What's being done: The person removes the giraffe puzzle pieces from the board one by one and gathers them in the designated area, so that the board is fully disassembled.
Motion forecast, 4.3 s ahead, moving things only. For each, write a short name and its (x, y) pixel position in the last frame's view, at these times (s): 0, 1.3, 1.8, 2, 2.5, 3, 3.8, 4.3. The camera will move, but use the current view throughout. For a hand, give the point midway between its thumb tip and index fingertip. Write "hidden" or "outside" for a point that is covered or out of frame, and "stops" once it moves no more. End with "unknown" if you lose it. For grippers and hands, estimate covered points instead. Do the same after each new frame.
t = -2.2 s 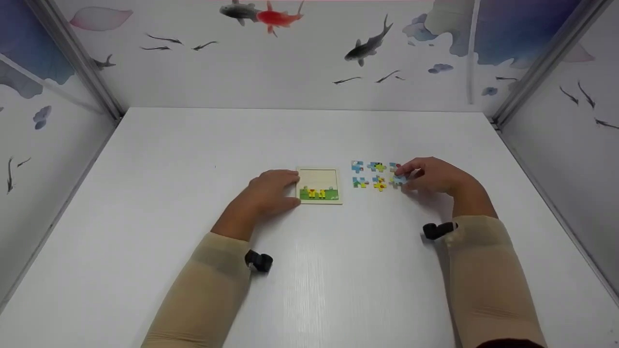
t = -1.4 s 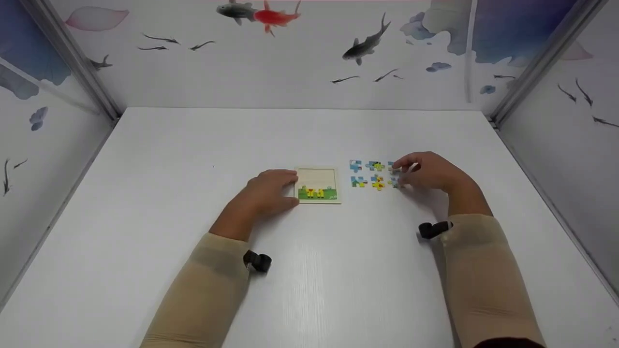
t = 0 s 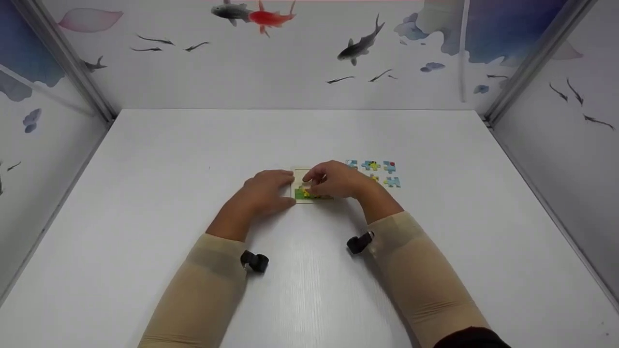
green puzzle piece with yellow patch: (300, 193) (300, 193) (302, 191) (314, 182) (352, 188) (357, 200) stops
right hand: (310, 187) (310, 194) (310, 191) (322, 184) (359, 190) (365, 200) (356, 196) (325, 190)

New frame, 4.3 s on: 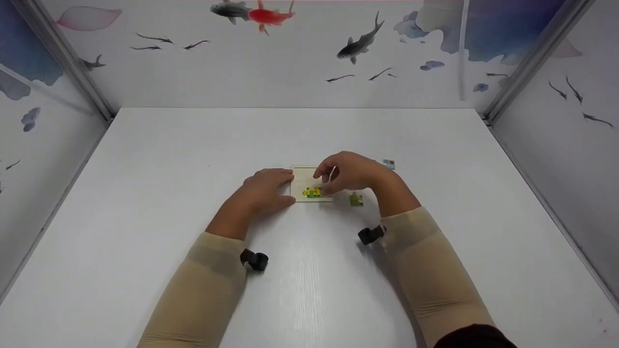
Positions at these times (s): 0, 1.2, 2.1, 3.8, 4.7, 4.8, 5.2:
yellow giraffe legs puzzle piece: (312, 192) (313, 192) (312, 191) (377, 198) stops
right hand: (325, 188) (323, 197) (324, 192) (387, 197) (341, 184) (336, 184) (333, 192)

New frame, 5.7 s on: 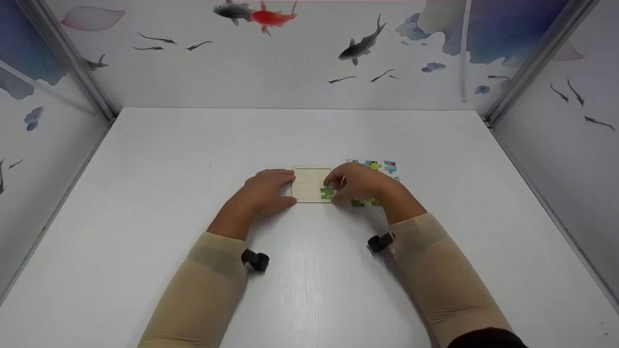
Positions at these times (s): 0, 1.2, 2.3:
green corner puzzle piece: (327, 192) (334, 190) (398, 198)
right hand: (333, 195) (341, 190) (404, 200)

